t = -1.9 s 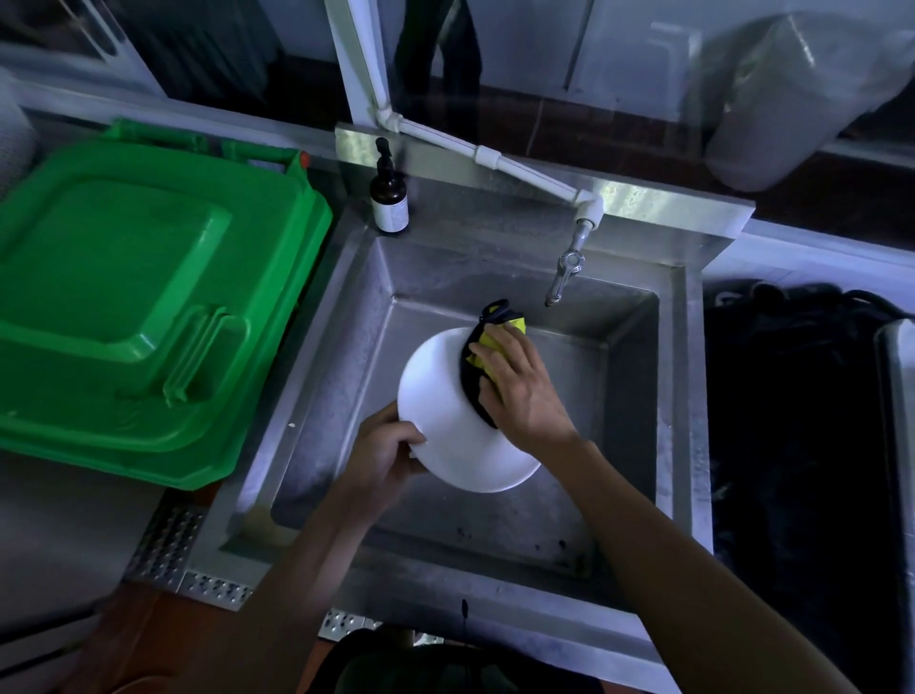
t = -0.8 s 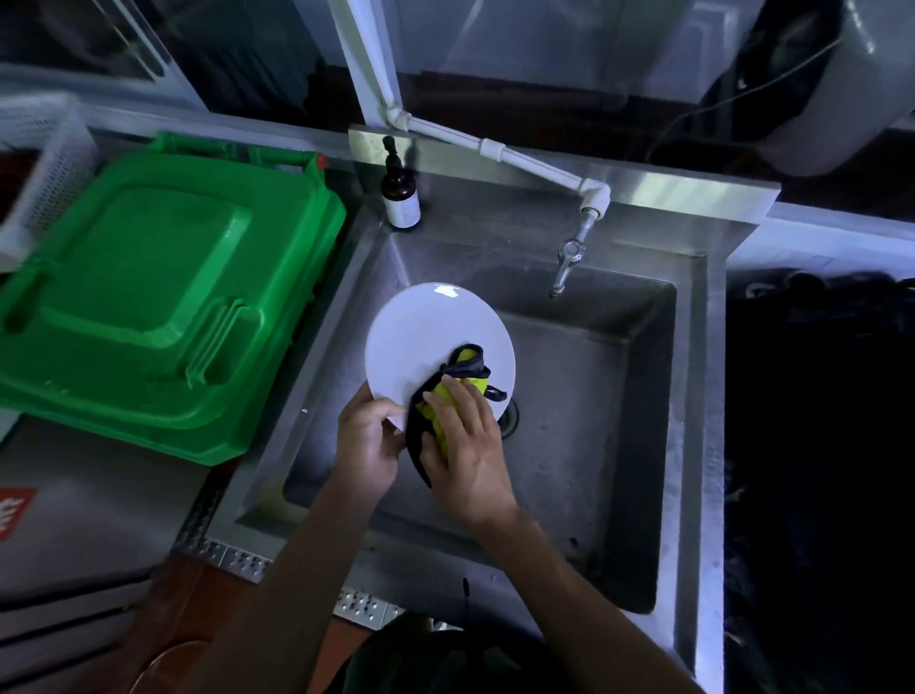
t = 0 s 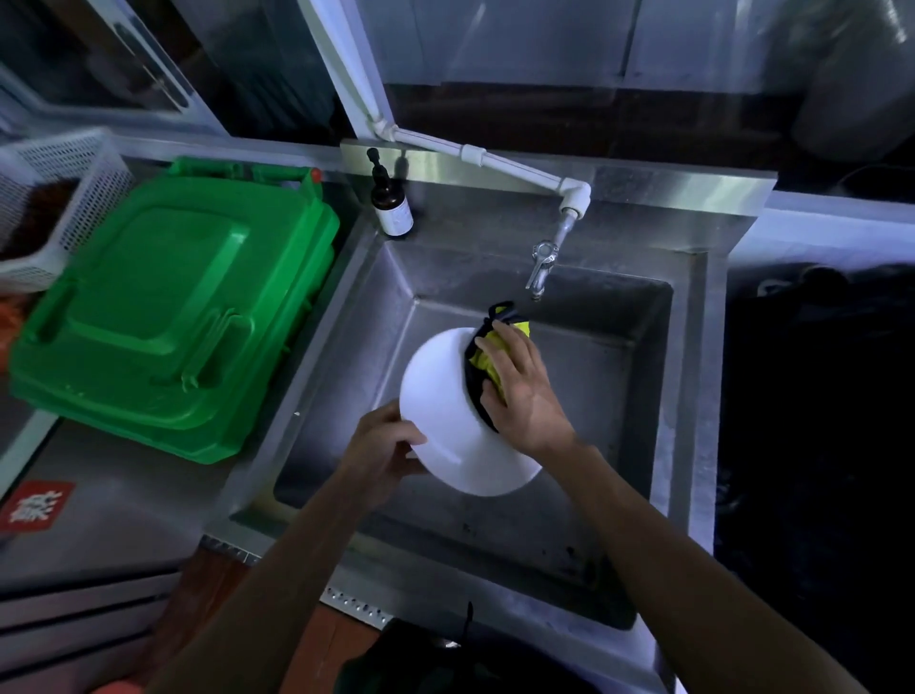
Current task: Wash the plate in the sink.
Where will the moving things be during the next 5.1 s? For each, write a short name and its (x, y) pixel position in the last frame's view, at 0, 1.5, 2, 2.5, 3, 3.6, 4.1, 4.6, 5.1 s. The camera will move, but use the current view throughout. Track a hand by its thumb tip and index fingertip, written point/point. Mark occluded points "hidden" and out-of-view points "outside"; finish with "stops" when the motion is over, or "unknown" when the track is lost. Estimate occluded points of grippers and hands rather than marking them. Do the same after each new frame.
white round plate: (470, 412) (471, 388) (457, 376) (423, 381) (402, 380) (417, 388) (426, 383) (418, 383) (422, 376)
yellow and black cloth: (495, 358) (526, 384) (490, 412) (489, 397) (484, 383) (480, 367) (473, 372) (466, 377) (462, 404)
left hand: (425, 437)/(441, 406) (436, 433)/(444, 404) (414, 431)/(425, 391) (369, 416)/(388, 392) (349, 393)/(375, 373) (373, 378)/(414, 361) (384, 371)/(424, 351) (390, 356)/(418, 399) (404, 371)/(409, 369)
right hand: (490, 388)/(485, 344) (507, 413)/(513, 377) (466, 438)/(489, 393) (474, 413)/(521, 366) (474, 383)/(492, 338) (480, 369)/(475, 324) (469, 376)/(470, 340) (486, 394)/(464, 351) (480, 420)/(459, 379)

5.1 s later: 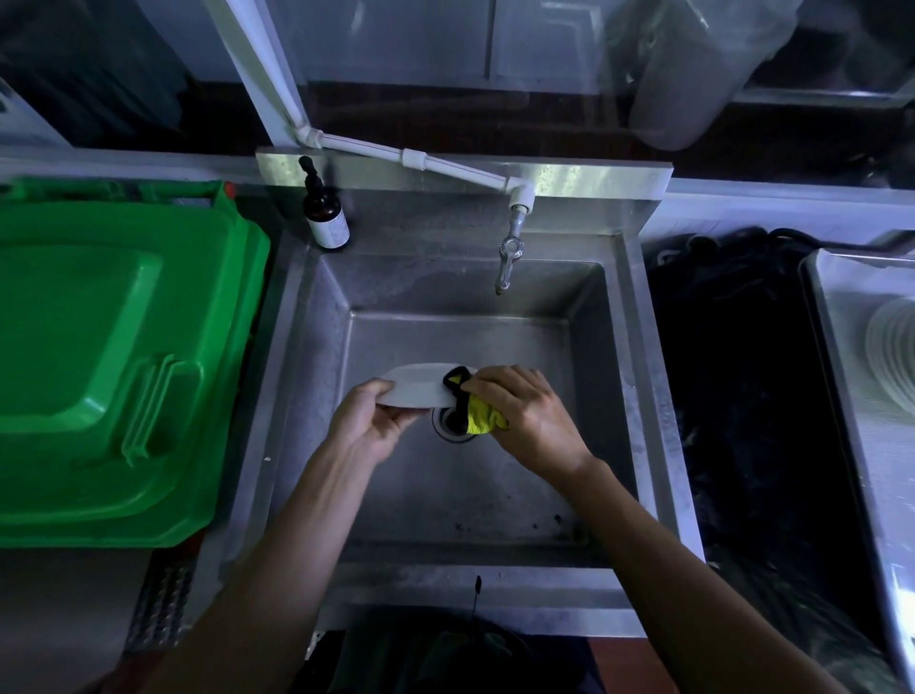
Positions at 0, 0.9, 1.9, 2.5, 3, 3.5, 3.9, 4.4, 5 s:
white round plate: (423, 386) (416, 371) (467, 384) (523, 430) (515, 430) (493, 427) (484, 412) (450, 376) (443, 384)
yellow and black cloth: (476, 405) (434, 395) (528, 377) (511, 367) (468, 400) (503, 373) (517, 390) (469, 405) (502, 401)
left hand: (399, 385)/(399, 383) (398, 389)/(403, 371) (439, 410)/(443, 387) (498, 450)/(501, 424) (488, 452)/(495, 429) (480, 464)/(473, 430) (475, 445)/(471, 413) (444, 400)/(449, 379) (427, 407)/(428, 385)
right hand: (495, 416)/(471, 381) (444, 415)/(436, 375) (536, 390)/(532, 354) (530, 385)/(504, 344) (502, 437)/(461, 399) (513, 378)/(498, 346) (526, 393)/(517, 365) (468, 419)/(467, 380) (500, 417)/(504, 377)

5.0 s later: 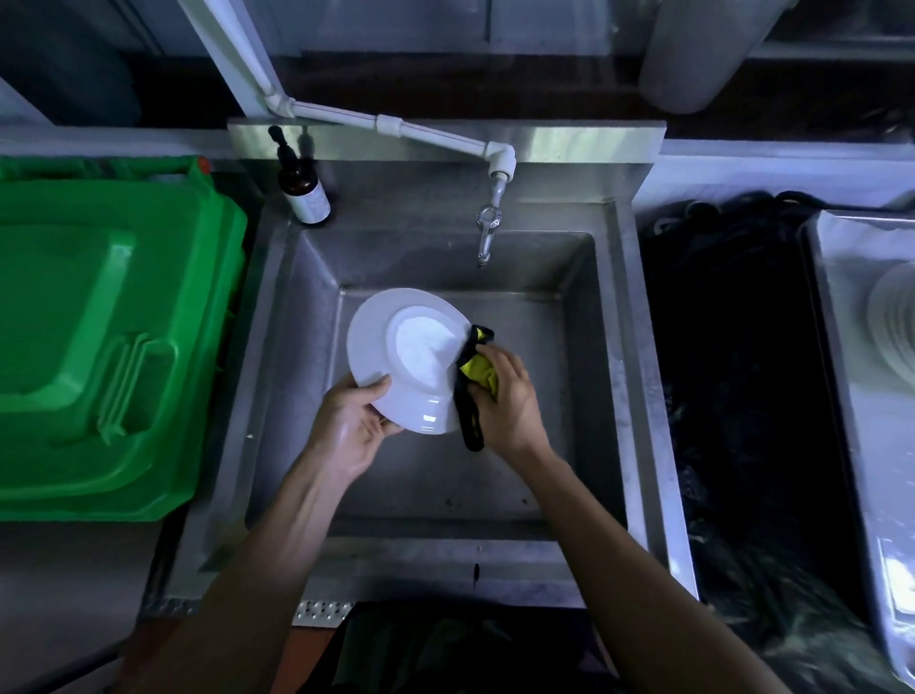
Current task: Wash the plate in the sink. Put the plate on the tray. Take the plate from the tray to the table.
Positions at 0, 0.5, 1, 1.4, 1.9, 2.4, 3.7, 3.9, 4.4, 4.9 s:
white round plate: (413, 359) (441, 389) (454, 382) (568, 330) (874, 320) outside outside stops
yellow and black cloth: (478, 376) (499, 375) (492, 394) (586, 421) (801, 444) outside outside (904, 455) (681, 440) (658, 462)
left hand: (396, 382)/(398, 361) (414, 409)/(422, 392) (442, 398)/(451, 392) (527, 361)/(504, 369) (833, 345)/(878, 334) outside outside (897, 370)/(899, 368) (638, 380)/(645, 374) (591, 442)/(599, 433)
right hand: (475, 392)/(479, 351) (499, 383)/(508, 343) (510, 414)/(499, 364) (610, 458)/(591, 400) (846, 492)/(823, 422) outside outside outside (717, 469)/(681, 419) (645, 496)/(620, 460)

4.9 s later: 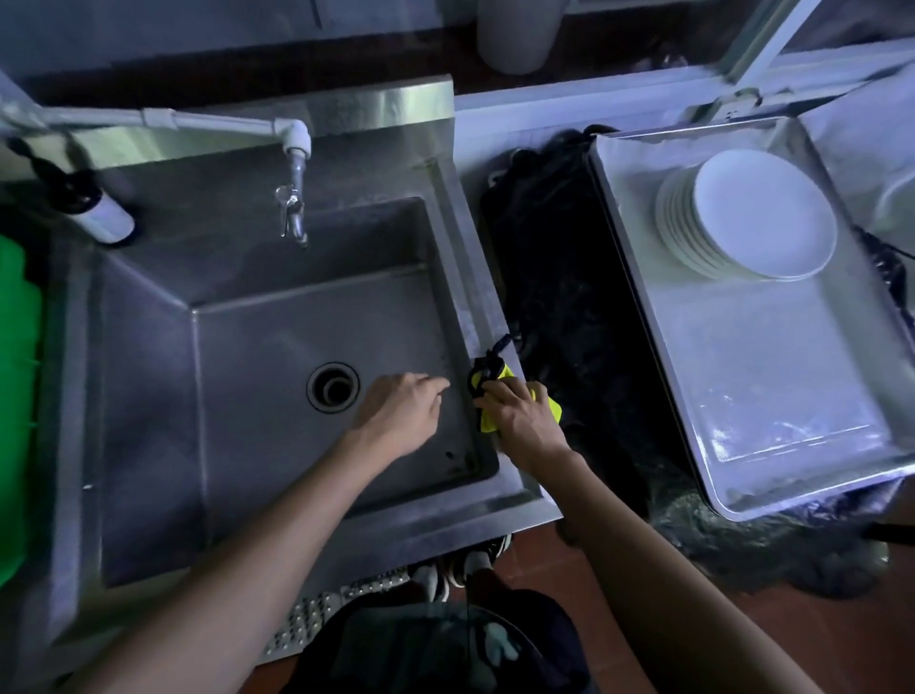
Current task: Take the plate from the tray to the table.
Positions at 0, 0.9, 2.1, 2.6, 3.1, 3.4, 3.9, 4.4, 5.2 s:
white round plate: (763, 213) (763, 213) (751, 220) (764, 224) (772, 237) (776, 240) (801, 269) (863, 369) outside
left hand: (435, 391)/(445, 381) (525, 331)/(538, 313) (716, 207)/(711, 166) (723, 221)/(726, 179) (735, 228)/(743, 191) (737, 230)/(740, 193) (763, 252)/(760, 213) (831, 342)/(836, 295) outside
right hand: (501, 427)/(475, 401) (618, 347)/(625, 311) (799, 220)/(816, 190) (811, 222)/(831, 190) (815, 237)/(835, 206) (824, 241)/(841, 211) (848, 273)/(864, 242) outside outside

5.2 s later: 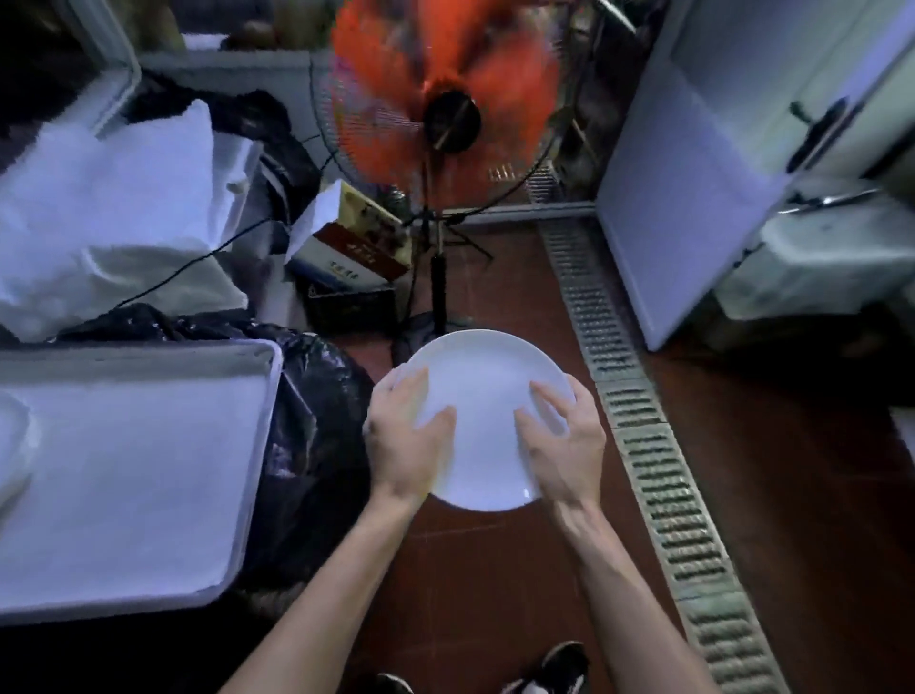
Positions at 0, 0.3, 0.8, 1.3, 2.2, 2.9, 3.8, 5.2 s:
white round plate: (482, 419) (713, 419) outside outside outside outside outside outside
left hand: (447, 413)/(425, 371) (666, 404)/(649, 358) outside outside outside outside outside outside
right hand: (519, 410)/(525, 386) (741, 419)/(751, 395) outside outside outside outside outside outside

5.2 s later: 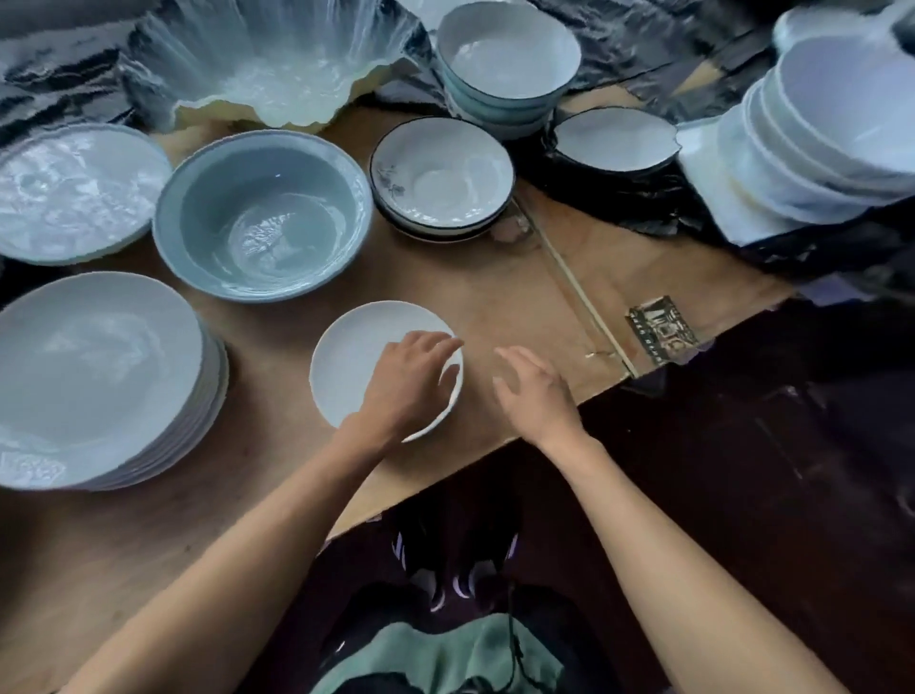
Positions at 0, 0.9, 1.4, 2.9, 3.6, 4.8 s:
left hand: (453, 366)/(458, 342) outside outside unknown
right hand: (499, 380)/(498, 351) outside outside unknown

